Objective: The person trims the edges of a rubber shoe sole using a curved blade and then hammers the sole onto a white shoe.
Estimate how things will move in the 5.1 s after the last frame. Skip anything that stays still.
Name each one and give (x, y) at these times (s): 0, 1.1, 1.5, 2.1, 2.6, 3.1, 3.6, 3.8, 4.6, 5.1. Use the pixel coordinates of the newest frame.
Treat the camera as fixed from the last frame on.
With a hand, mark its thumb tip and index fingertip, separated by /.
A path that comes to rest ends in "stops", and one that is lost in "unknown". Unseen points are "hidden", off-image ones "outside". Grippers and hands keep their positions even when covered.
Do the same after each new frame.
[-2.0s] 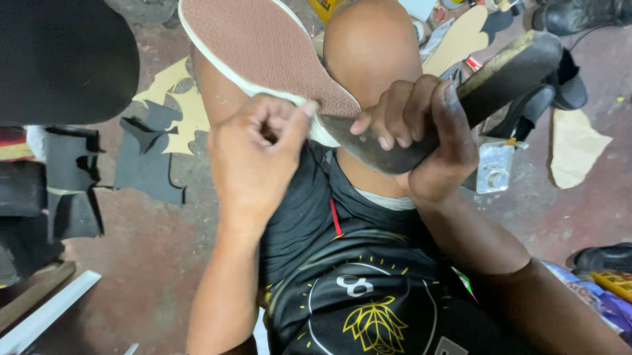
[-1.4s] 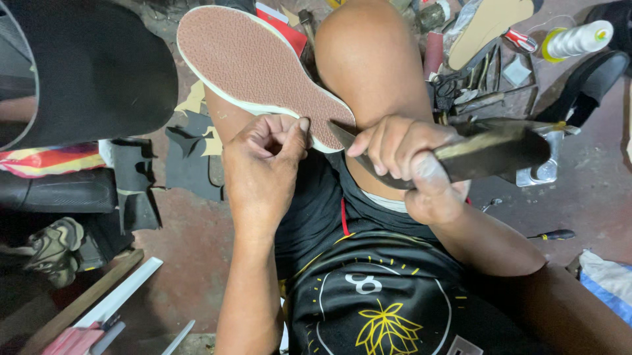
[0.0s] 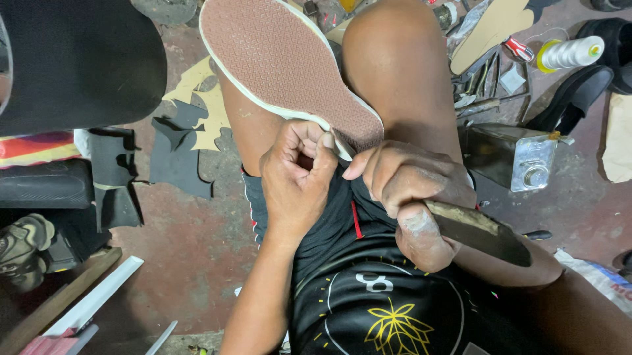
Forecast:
long dark curved blade: (427, 212) (406, 228) (406, 211) (496, 198) (473, 212) (439, 214) (418, 222) (425, 221) (425, 211) (477, 201)
left hand: (328, 138)/(325, 142) (332, 138)/(329, 141) (332, 135)/(328, 140) (336, 135)/(327, 138) (329, 141)/(306, 148) (329, 143)/(306, 151) stops
right hand: (409, 213)/(393, 212) (379, 234)/(378, 223) (384, 210)/(379, 207) (489, 202)/(449, 200) (468, 211)/(431, 217) (422, 207)/(399, 215) (393, 219)/(385, 212) (404, 213)/(390, 214) (408, 211)/(390, 210) (488, 221)/(437, 204)

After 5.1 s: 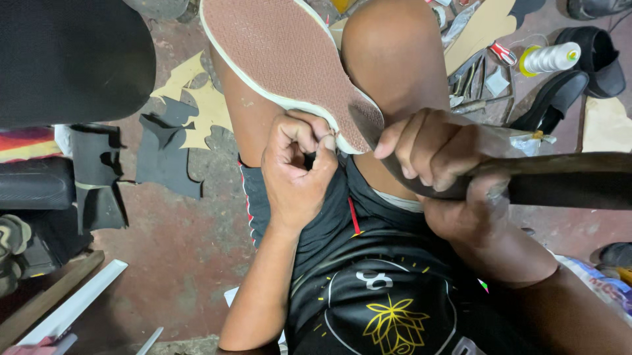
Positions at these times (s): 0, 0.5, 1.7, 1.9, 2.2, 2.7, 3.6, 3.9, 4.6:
long dark curved blade: (484, 179) (464, 171) (436, 191) (435, 197) (430, 206) (434, 197) (446, 230) (433, 217) (428, 205)
left hand: (332, 140)/(310, 147) (328, 132)/(310, 132) (329, 139)/(312, 141) (330, 141)/(315, 141) (331, 139)/(316, 140) (330, 139)/(314, 141) (331, 137)/(317, 138) (332, 139)/(318, 142) (330, 135)/(313, 139)
right hand: (499, 194)/(442, 188) (441, 169)/(426, 181) (411, 187)/(409, 197) (410, 196)/(406, 205) (413, 202)/(398, 205) (414, 183)/(404, 198) (430, 221)/(414, 222) (432, 212)/(400, 208) (426, 204)/(397, 200)

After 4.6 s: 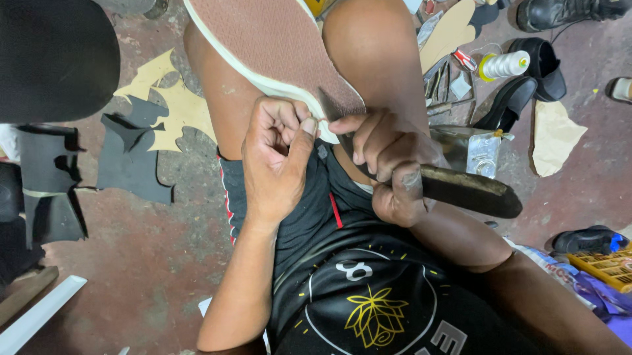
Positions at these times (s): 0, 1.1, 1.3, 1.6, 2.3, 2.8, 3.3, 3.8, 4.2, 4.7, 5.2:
white shoe with pinkish-brown rubber sole: (278, 54) (281, 61) (279, 58) (279, 58) (277, 56) (278, 56) (283, 58) (290, 60) (290, 61) (290, 60) (295, 62)
long dark curved blade: (415, 179) (393, 209) (393, 210) (389, 193) (396, 189) (391, 195) (466, 175) (430, 192) (403, 204) (390, 222) (385, 217)
right hand: (415, 175)/(383, 179) (375, 194)/(361, 194) (370, 191)/(360, 196) (368, 178)/(361, 181) (371, 173)/(364, 176) (365, 183)/(361, 179) (482, 170)/(426, 168) (435, 192)/(394, 191) (393, 200)/(368, 196) (372, 215)/(361, 214) (361, 204)/(351, 200)

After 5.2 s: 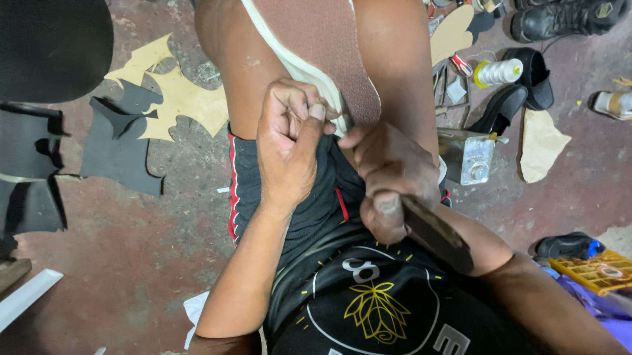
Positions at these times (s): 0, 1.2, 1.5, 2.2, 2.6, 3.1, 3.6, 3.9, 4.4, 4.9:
long dark curved blade: (402, 205) (410, 211) (396, 214) (372, 224) (384, 224) (449, 210) (427, 198) (409, 204) (426, 200) (413, 215)
left hand: (320, 108)/(307, 112) (321, 114)/(307, 117) (321, 115)/(306, 118) (321, 115)/(307, 120) (318, 117)/(304, 120) (314, 117)/(299, 122) (314, 117)/(299, 122) (316, 116)/(298, 121) (314, 118)/(297, 121) (302, 115)/(285, 118)
right hand: (381, 191)/(367, 188) (395, 205)/(382, 194) (372, 211)/(369, 197) (343, 216)/(352, 205) (355, 218)/(362, 207) (448, 204)/(415, 204) (420, 195)/(388, 192) (393, 200)/(374, 195) (416, 204)/(387, 194) (404, 227)/(380, 209)

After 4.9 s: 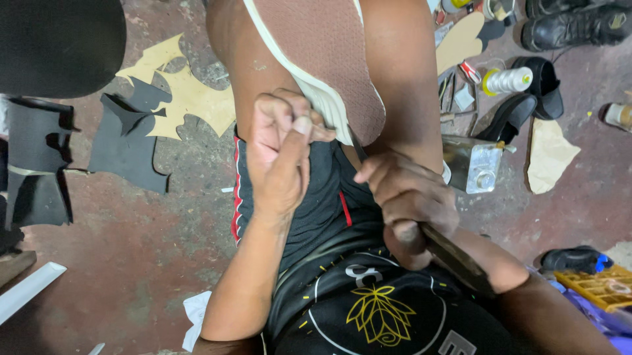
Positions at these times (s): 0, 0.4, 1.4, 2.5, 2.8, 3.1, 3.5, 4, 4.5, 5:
white shoe with pinkish-brown rubber sole: (318, 55) (324, 48) (310, 19) (301, 22) (300, 20) (299, 18) (304, 22) (298, 19) (298, 24) (293, 21)
long dark curved blade: (417, 223) (514, 178) (514, 149) (470, 168) (460, 180) (447, 174) (477, 166) (475, 166) (454, 175) (454, 176)
left hand: (307, 119)/(289, 121) (200, 94)/(190, 99) outside outside outside outside outside outside outside outside
right hand: (407, 236)/(384, 215) (551, 171)/(477, 178) (534, 149)/(468, 160) (490, 172)/(433, 172) (465, 174)/(424, 179) (432, 161)/(417, 179) (504, 193)/(435, 177) (493, 170)/(433, 168) (447, 175)/(416, 175) (464, 178)/(429, 181)

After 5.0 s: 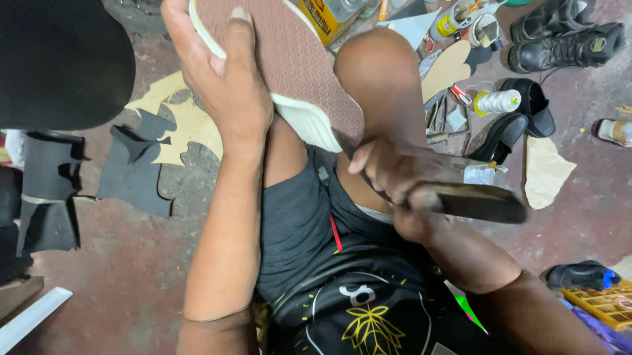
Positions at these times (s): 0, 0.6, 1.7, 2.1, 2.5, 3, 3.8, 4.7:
white shoe with pinkish-brown rubber sole: (282, 61) (283, 62) (283, 59) (285, 64) (290, 62) (297, 63) (297, 66) (297, 61)
long dark curved blade: (420, 195) (426, 184) (436, 199) (432, 191) (417, 199) (373, 227) (358, 205) (366, 200)
left hand: (238, 17)/outside (240, 18)/outside (239, 21)/outside (244, 29)/outside (248, 28)/outside (257, 32)/outside (255, 37)/(229, 4) (252, 28)/outside
right hand: (422, 196)/(402, 201) (431, 188)/(395, 187) (447, 207)/(407, 199) (432, 196)/(399, 195) (407, 211)/(392, 203) (344, 235)/(362, 218) (325, 226)/(358, 204) (333, 218)/(369, 194)

